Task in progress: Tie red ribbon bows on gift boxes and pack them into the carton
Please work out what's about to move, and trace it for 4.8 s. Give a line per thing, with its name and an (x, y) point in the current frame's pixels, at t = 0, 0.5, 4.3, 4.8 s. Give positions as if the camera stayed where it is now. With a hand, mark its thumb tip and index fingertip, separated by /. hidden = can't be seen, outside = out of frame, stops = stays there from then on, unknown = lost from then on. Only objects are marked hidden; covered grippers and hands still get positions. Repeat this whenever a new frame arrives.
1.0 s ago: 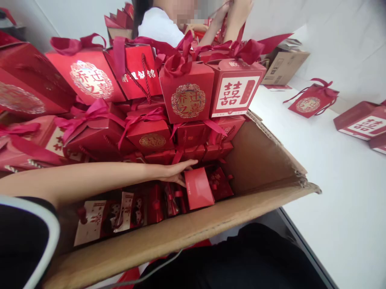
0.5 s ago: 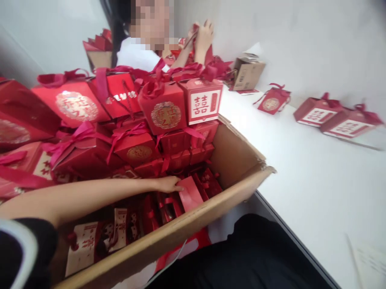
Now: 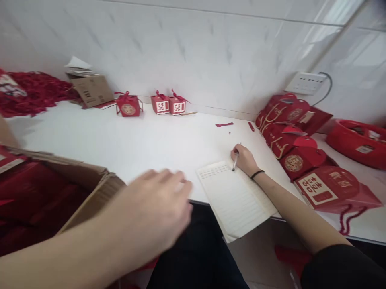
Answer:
clear pen with black grip: (236, 159) (240, 154) (228, 146) (226, 158)
left hand: (183, 204)/(180, 197) (261, 207)/(257, 189) (227, 148)/(227, 154) (175, 113)/(169, 107)
right hand: (233, 152)/(234, 153) (237, 146)/(238, 147) (221, 143)/(224, 152) (217, 148)/(221, 154)

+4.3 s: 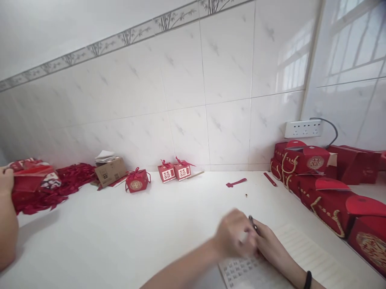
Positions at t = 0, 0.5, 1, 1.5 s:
red double-happiness gift box with ribbon bow: (183, 170) (183, 170) (183, 169) (200, 170)
clear pen with black grip: (252, 226) (257, 247) (256, 247) (251, 244)
left hand: (252, 234)/(255, 245) (182, 180)/(177, 175) (180, 170)/(177, 170) (200, 176)/(189, 165)

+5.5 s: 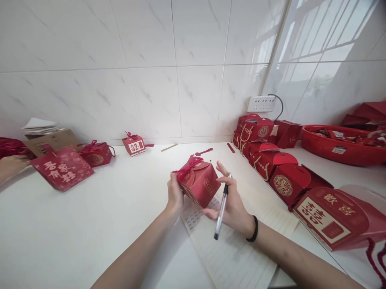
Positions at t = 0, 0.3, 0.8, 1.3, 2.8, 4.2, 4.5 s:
red double-happiness gift box with ribbon bow: (198, 182) (207, 181) (202, 176) (202, 185) (203, 187) (199, 185) (199, 184)
clear pen with black grip: (222, 208) (232, 193) (238, 185) (229, 193) (235, 197) (234, 204) (235, 201)
left hand: (179, 169)/(187, 175) (194, 176)/(194, 163) (206, 184)/(189, 163) (183, 170)/(188, 168) (197, 182)/(197, 186) (198, 177)/(198, 181) (198, 180)/(198, 181)
right hand: (201, 205)/(216, 181) (214, 191)/(223, 174) (221, 172)/(221, 173) (214, 175)/(219, 179) (213, 181)/(217, 188) (211, 186)/(221, 194) (211, 186)/(220, 194)

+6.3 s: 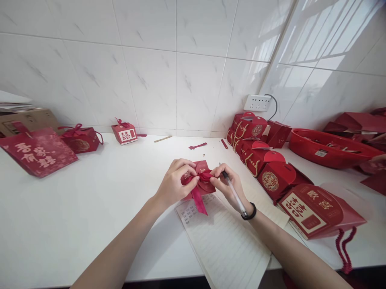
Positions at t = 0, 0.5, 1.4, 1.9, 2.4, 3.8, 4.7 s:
clear pen with black grip: (233, 191) (242, 183) (221, 194) (219, 196) (222, 199) (232, 201) (239, 205)
right hand: (210, 177)/(217, 179) (216, 172)/(220, 176) (214, 174)/(214, 175) (208, 176)/(215, 181) (211, 180)/(216, 183) (214, 176)/(215, 183) (213, 176)/(218, 193)

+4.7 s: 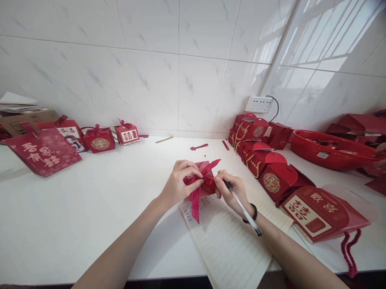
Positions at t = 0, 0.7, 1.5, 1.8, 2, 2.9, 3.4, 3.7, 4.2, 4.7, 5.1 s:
clear pen with black grip: (241, 206) (242, 200) (239, 200) (233, 199) (227, 198) (226, 201) (224, 203) stops
right hand: (215, 176)/(219, 194) (216, 175)/(218, 186) (217, 174)/(216, 179) (214, 177)/(220, 175) (213, 177)/(217, 176) (214, 180)/(217, 183) (207, 182)/(211, 182) (209, 181)/(211, 182) (213, 182)/(216, 186) (215, 179)/(221, 188) (216, 178)/(221, 188)

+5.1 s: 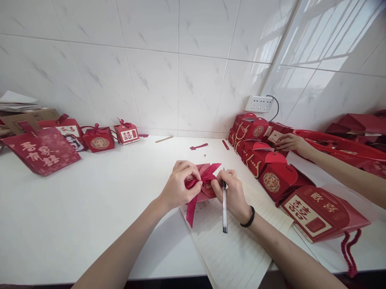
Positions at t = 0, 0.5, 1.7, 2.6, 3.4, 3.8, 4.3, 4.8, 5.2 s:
clear pen with black grip: (224, 205) (220, 197) (205, 200) hidden (228, 226) (244, 217) stops
left hand: (198, 181)/(198, 184) (198, 181)/(199, 183) (202, 180)/(200, 183) (201, 177)/(199, 179) (201, 176)/(199, 179) (201, 177)/(199, 179) (201, 177)/(199, 179) (202, 177)/(201, 179) (202, 177)/(205, 175)
right hand: (216, 178)/(222, 188) (209, 177)/(216, 181) (212, 176)/(214, 182) unknown

